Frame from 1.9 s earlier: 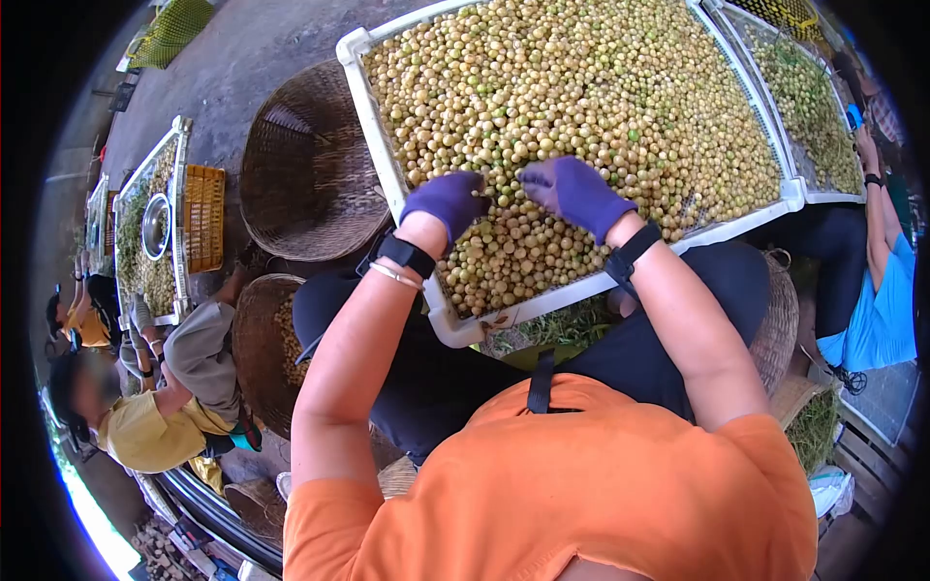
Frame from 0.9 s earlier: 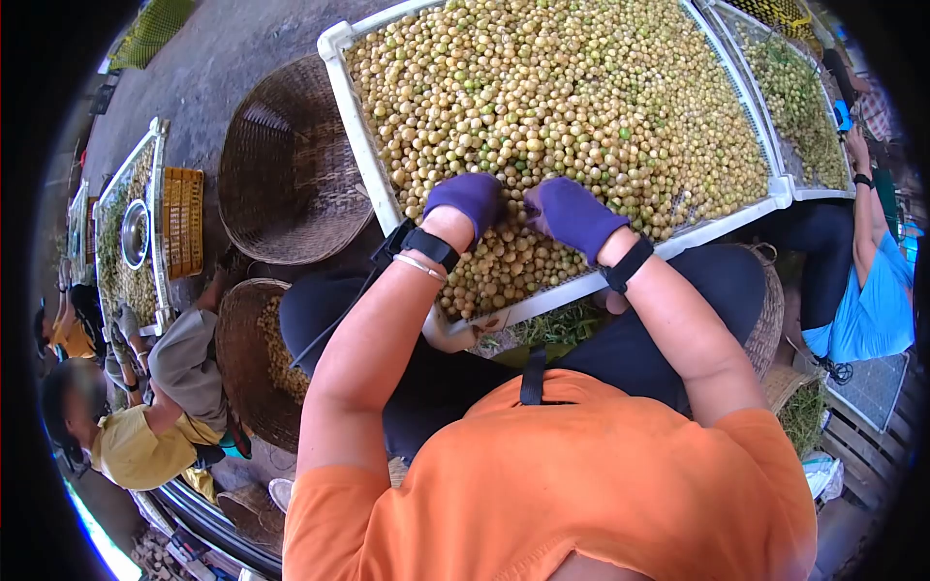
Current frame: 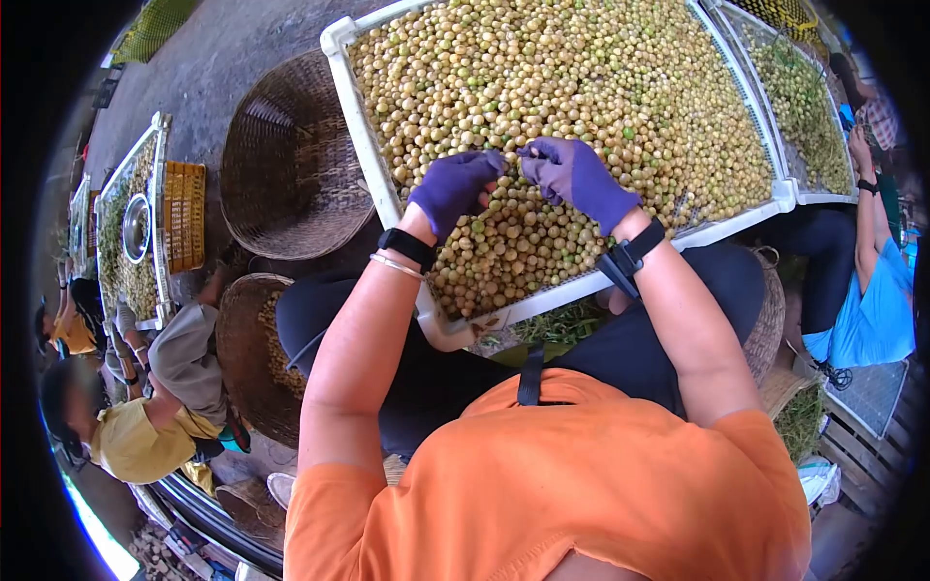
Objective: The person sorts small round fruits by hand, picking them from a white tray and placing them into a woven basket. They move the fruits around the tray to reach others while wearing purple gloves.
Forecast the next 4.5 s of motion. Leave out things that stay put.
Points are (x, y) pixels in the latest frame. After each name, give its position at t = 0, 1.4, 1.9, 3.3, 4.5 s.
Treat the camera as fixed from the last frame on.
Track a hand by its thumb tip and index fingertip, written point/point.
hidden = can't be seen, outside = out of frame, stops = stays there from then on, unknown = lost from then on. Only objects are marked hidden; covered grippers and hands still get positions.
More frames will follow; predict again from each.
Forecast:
left hand: (499, 157)/(501, 172) (504, 187)/(493, 189) (472, 153)/(477, 162) (442, 141)/(459, 155) (428, 153)/(474, 159)
right hand: (522, 172)/(525, 169) (524, 182)/(513, 170) (554, 124)/(536, 130) (528, 182)/(539, 179) (543, 199)/(554, 192)

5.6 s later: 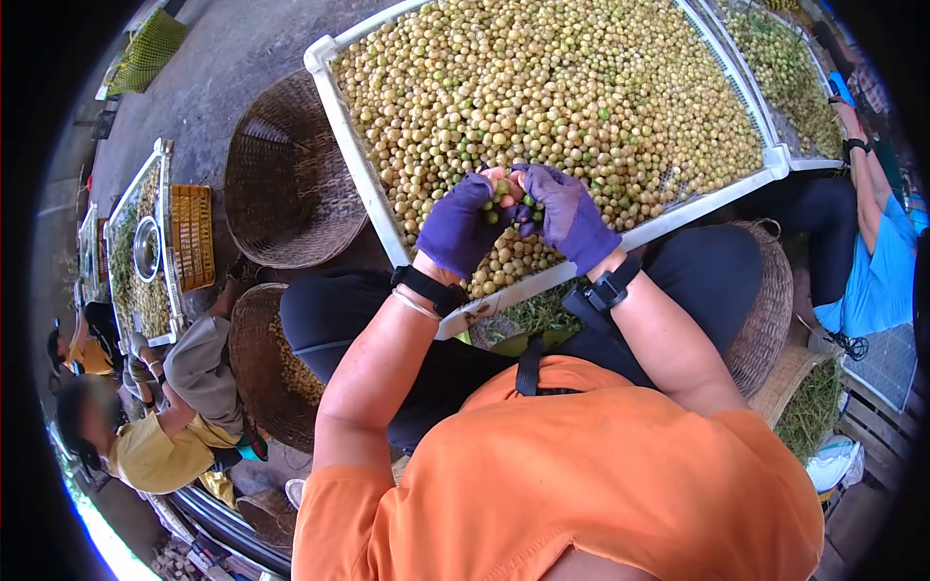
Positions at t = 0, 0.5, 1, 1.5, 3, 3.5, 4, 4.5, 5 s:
handful of small green fruits: (503, 203) (518, 196) (512, 202) (807, 268) hidden hidden hidden hidden hidden
left hand: (487, 179)/(502, 175) (509, 178)/(512, 180) (469, 160)/(486, 158) (437, 171)/(432, 155) (443, 190)/(441, 185) (503, 319)/(510, 300) (424, 183)/(420, 170) (417, 209)/(417, 207) (391, 161)/(394, 157)
right hand: (528, 170)/(512, 179) (499, 204)/(517, 186) (549, 156)/(504, 173) (835, 257)/(817, 245) (548, 242)/(546, 239) (528, 225)/(527, 202) (508, 205)/(520, 202) (513, 208)/(515, 198) (515, 191)/(526, 180)

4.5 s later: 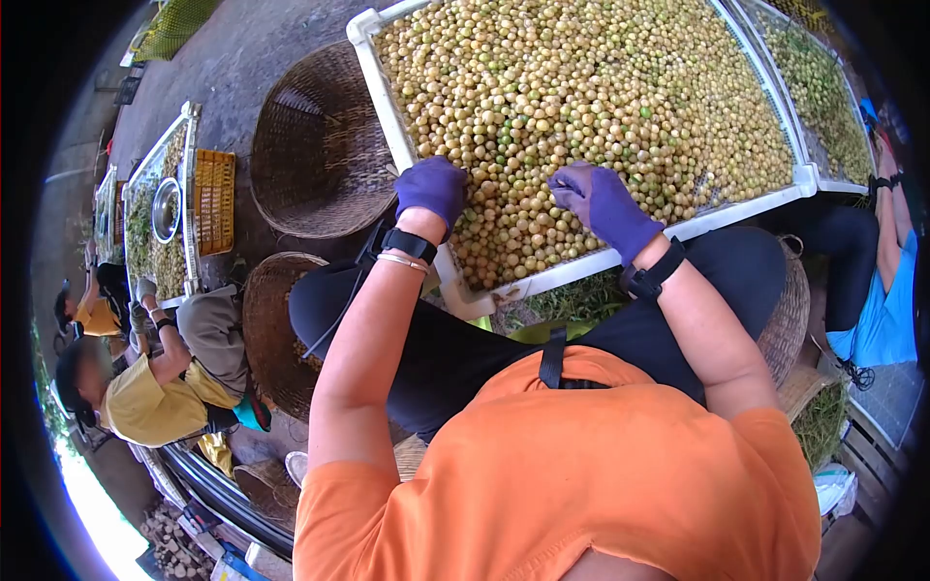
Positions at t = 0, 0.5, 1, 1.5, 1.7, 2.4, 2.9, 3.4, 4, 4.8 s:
left hand: (455, 187)/(454, 185) (435, 134)/(438, 131) (448, 89)/(443, 82) (460, 114)/(458, 113) (545, 150)/(539, 126) (599, 224)/(597, 204) (594, 220)/(589, 219) (602, 228)/(590, 225) (631, 230)/(629, 228) (643, 229)/(628, 225)
right hand: (554, 194)/(556, 185) (557, 177)/(569, 168) (539, 188)/(539, 175) (589, 145)/(584, 127) (657, 144)/(656, 140) (632, 221)/(639, 215) (634, 213)/(637, 214) (631, 214)/(637, 212) (661, 216)/(663, 211) (646, 219)/(645, 215)

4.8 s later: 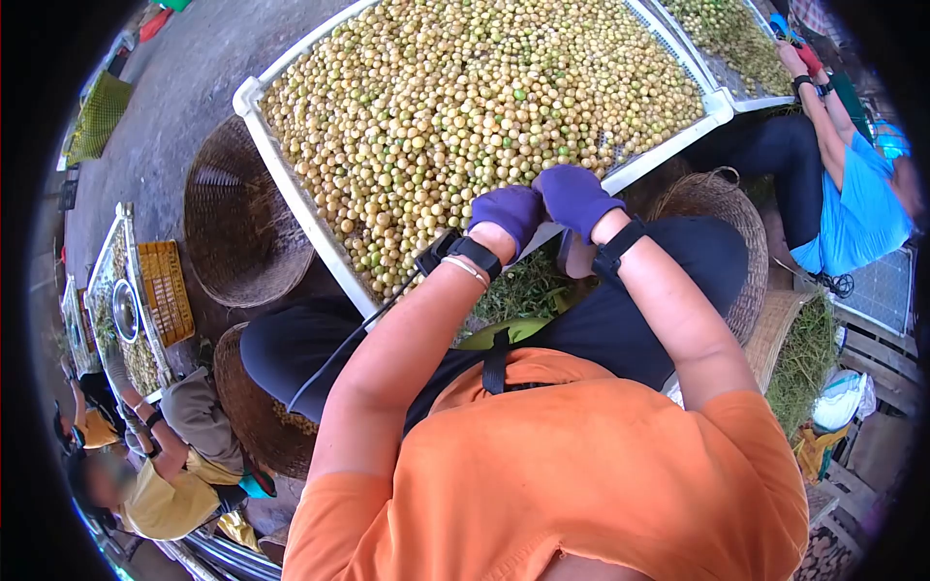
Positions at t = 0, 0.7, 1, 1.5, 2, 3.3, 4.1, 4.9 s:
left hand: (542, 211)/(529, 211) (522, 208)/(524, 208) (507, 175)/(514, 177) (507, 181)/(517, 175) (493, 178)/(501, 174) (522, 213)/(520, 214) (527, 221)/(524, 221) (503, 170)/(510, 178)
right hand: (545, 200)/(545, 196) (553, 186)/(557, 180) (550, 189)/(551, 193) (548, 202)/(549, 191) (527, 221)/(535, 214) (577, 167)/(580, 160) (582, 160)/(582, 151) (573, 152)/(577, 152)

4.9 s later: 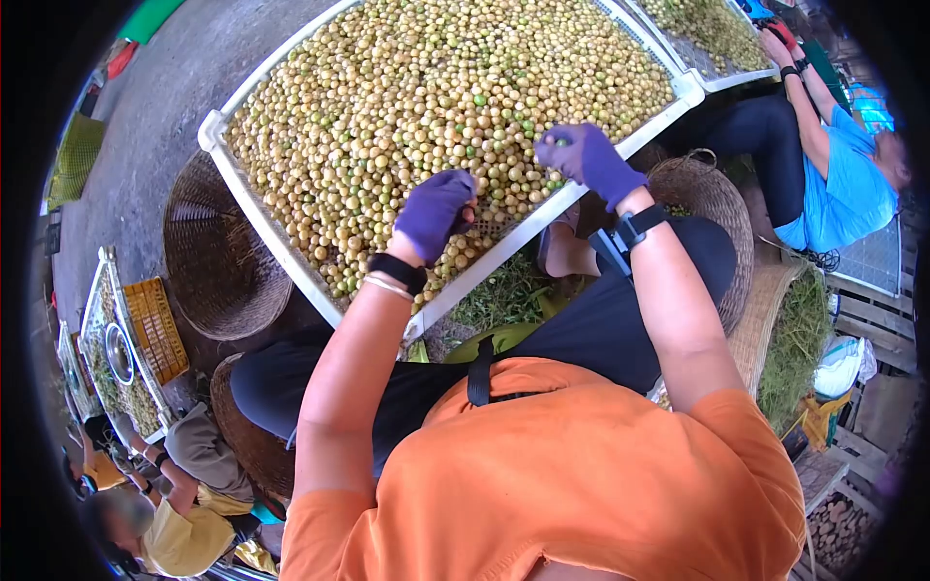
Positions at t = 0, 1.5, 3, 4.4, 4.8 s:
handful of small green fruits: (557, 144) hidden hidden (556, 112) hidden
left hand: (467, 182)/(475, 189) (433, 236)/(423, 212) (491, 235)/(491, 238) (450, 181)/(463, 183) (501, 160)/(497, 151)
right hand: (538, 155)/(543, 154) (516, 212)/(528, 200) (548, 137)/(555, 132) (561, 97)/(556, 98) (535, 134)/(534, 127)

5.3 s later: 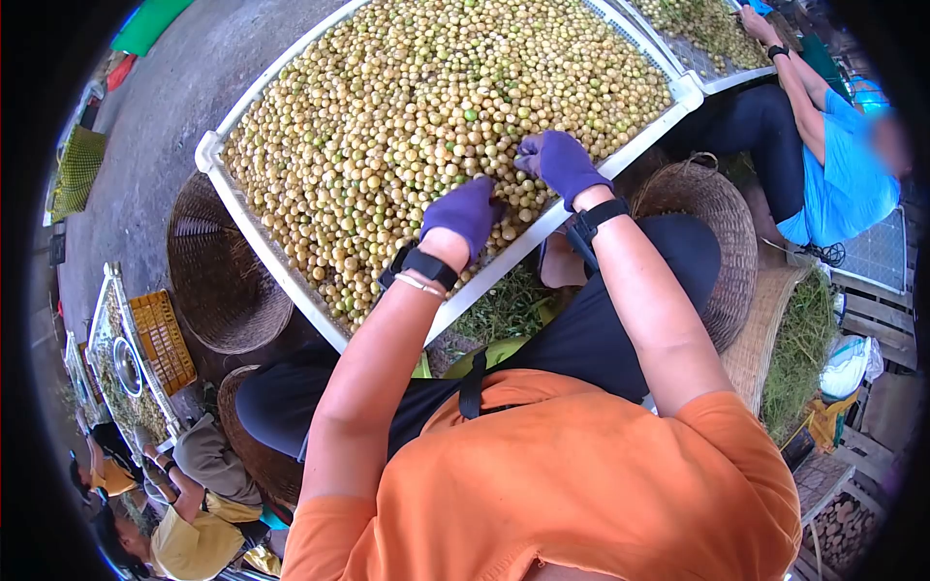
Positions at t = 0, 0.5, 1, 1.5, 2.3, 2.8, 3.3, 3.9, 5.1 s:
left hand: (497, 207)/(485, 193) (468, 186)/(477, 190) (484, 201)/(481, 192) (504, 201)/(502, 196) (506, 202)/(501, 206) (507, 209)/(503, 211) (501, 193)/(500, 205) (469, 231)/(474, 238) (500, 195)/(493, 196)
right hand: (517, 164)/(523, 152) (516, 160)/(520, 146) (534, 156)/(537, 144) (600, 121)/(597, 109) (588, 121)/(591, 116) (553, 145)/(557, 145) (571, 118)/(573, 125) (528, 161)/(535, 157) (525, 155)/(530, 154)

